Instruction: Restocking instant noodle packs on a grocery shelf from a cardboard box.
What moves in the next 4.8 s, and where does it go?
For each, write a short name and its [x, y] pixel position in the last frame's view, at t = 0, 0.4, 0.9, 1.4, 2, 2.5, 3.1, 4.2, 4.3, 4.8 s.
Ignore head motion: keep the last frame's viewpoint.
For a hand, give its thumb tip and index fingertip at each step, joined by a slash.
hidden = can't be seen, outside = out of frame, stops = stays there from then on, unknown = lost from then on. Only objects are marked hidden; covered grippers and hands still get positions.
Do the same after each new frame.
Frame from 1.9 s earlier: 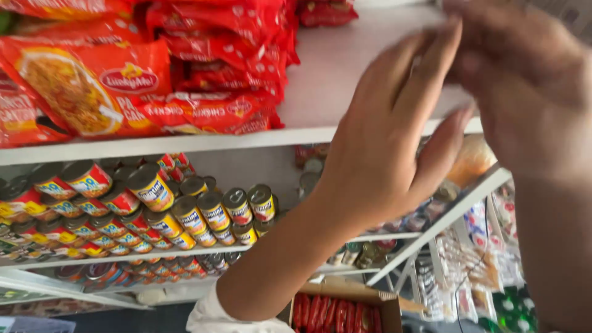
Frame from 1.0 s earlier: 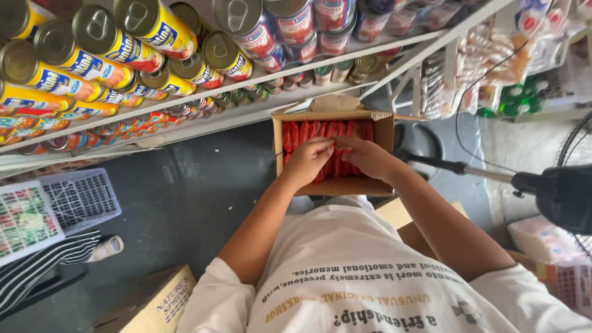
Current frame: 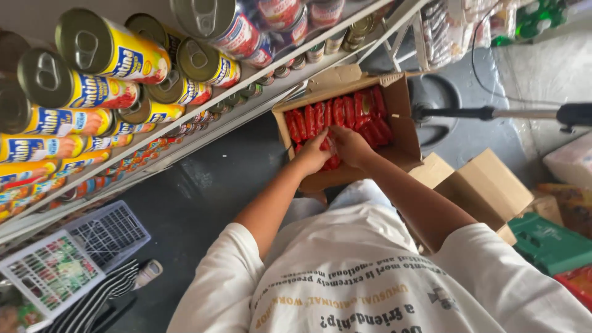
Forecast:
red chicken instant noodle pack: hidden hidden [361, 125] [346, 138] [318, 128] [328, 113] [315, 133] [302, 139] [292, 175] hidden
left hand: [334, 150]/[328, 126] [344, 159]/[335, 150] [340, 163]/[332, 155] [335, 136]/[330, 131] [285, 124]/[294, 128] [284, 126]/[298, 122] [283, 135]/[308, 112] [246, 144]/[260, 120] [244, 175]/[235, 138] unknown
right hand: [340, 140]/[330, 123] [360, 131]/[351, 121] [370, 122]/[364, 108] [355, 131]/[359, 123] [377, 92]/[383, 94] [374, 103]/[365, 100] [380, 85]/[369, 76] [335, 173]/[313, 148] [342, 188]/[323, 160] unknown

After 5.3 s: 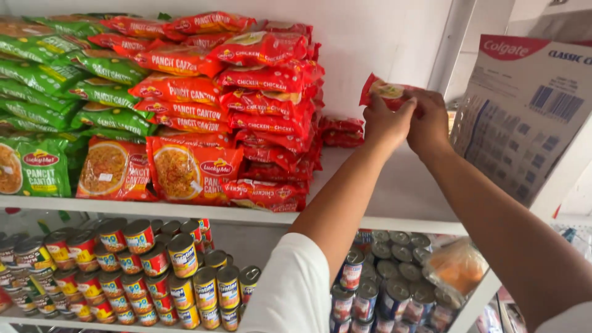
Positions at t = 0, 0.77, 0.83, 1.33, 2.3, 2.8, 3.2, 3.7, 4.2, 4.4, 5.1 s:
red chicken instant noodle pack: [388, 93] [349, 102] [347, 105] [340, 117] hidden hidden hidden hidden hidden hidden hidden
left hand: [418, 100]/[370, 89] [377, 100]/[350, 105] [376, 100]/[352, 106] [373, 108]/[351, 114] [464, 184]/[440, 158] outside/[381, 331] outside outside outside outside outside
right hand: [407, 107]/[405, 94] [363, 106]/[360, 98] [364, 102]/[358, 100] [351, 141]/[352, 110] unknown

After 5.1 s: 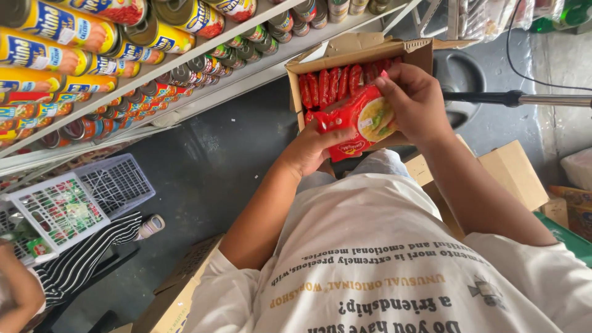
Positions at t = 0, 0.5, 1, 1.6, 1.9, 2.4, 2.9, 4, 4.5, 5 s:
red chicken instant noodle pack: [356, 123] [363, 116] [366, 84] [363, 99] [375, 111] [396, 21] hidden hidden hidden hidden
left hand: [350, 132]/[357, 108] [327, 116]/[346, 106] [334, 110]/[335, 100] [324, 107]/[332, 101] [320, 97]/[331, 90] [330, 80]/[327, 36] unknown
right hand: [381, 83]/[377, 86] [397, 71]/[401, 76] [379, 104]/[384, 75] [415, 76]/[413, 80] [391, 117]/[397, 69] [442, 41]/outside unknown

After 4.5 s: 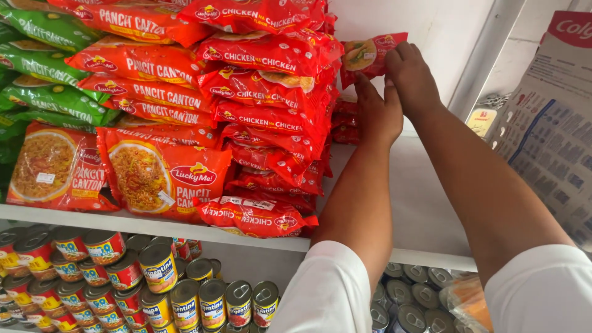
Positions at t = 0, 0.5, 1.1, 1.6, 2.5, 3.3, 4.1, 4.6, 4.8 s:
red chicken instant noodle pack: [372, 57] [354, 92] [355, 92] [360, 88] hidden hidden hidden hidden hidden
left hand: [392, 80]/[358, 73] [386, 83]/[352, 85] [383, 81]/[354, 83] [389, 82]/[354, 83] outside/[485, 300] outside outside outside outside
right hand: [391, 78]/[392, 67] [362, 105]/[365, 91] [355, 123]/[355, 98] [368, 126]/[364, 98] [461, 322]/[486, 275] outside outside outside outside

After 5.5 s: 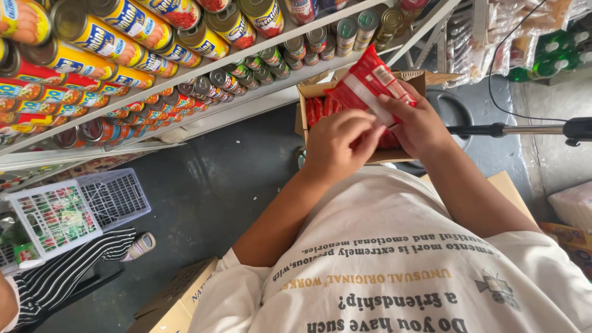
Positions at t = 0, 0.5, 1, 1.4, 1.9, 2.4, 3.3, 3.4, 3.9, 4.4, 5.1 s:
red chicken instant noodle pack: [372, 90] [358, 75] [424, 75] hidden hidden hidden hidden hidden hidden hidden hidden
left hand: [380, 132]/[370, 126] [366, 95]/[350, 64] [390, 134]/[426, 90] unknown
right hand: [384, 98]/[380, 80] [394, 87]/[407, 54] [469, 65]/[443, 29] unknown

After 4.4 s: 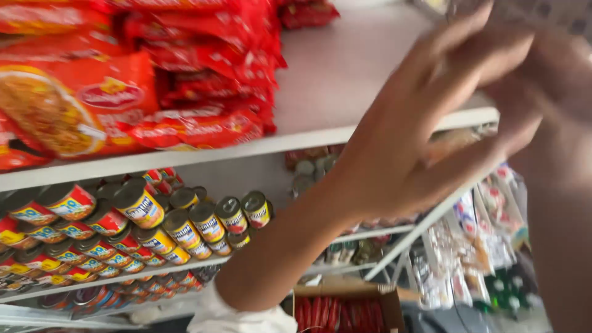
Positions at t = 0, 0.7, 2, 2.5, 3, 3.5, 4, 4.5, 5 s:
red chicken instant noodle pack: hidden [339, 265] [339, 257] [353, 257] [351, 244] [345, 229] [369, 235] [354, 241] [378, 226]
left hand: [483, 112]/[468, 83] [321, 273]/[325, 272] [325, 267]/[313, 261] [331, 245]/[333, 245] [327, 239]/[326, 237] [334, 237]/[331, 233] [343, 252]/[341, 246] [335, 245]/[325, 223] [350, 242]/[325, 205]
right hand: [493, 88]/[473, 58] [359, 274]/[355, 272] [349, 269]/[345, 265] [376, 247]/[371, 234] [374, 243]/[376, 241] [379, 243]/[382, 231] [377, 256]/[373, 234] [384, 258]/[391, 227] [405, 239]/[398, 228]

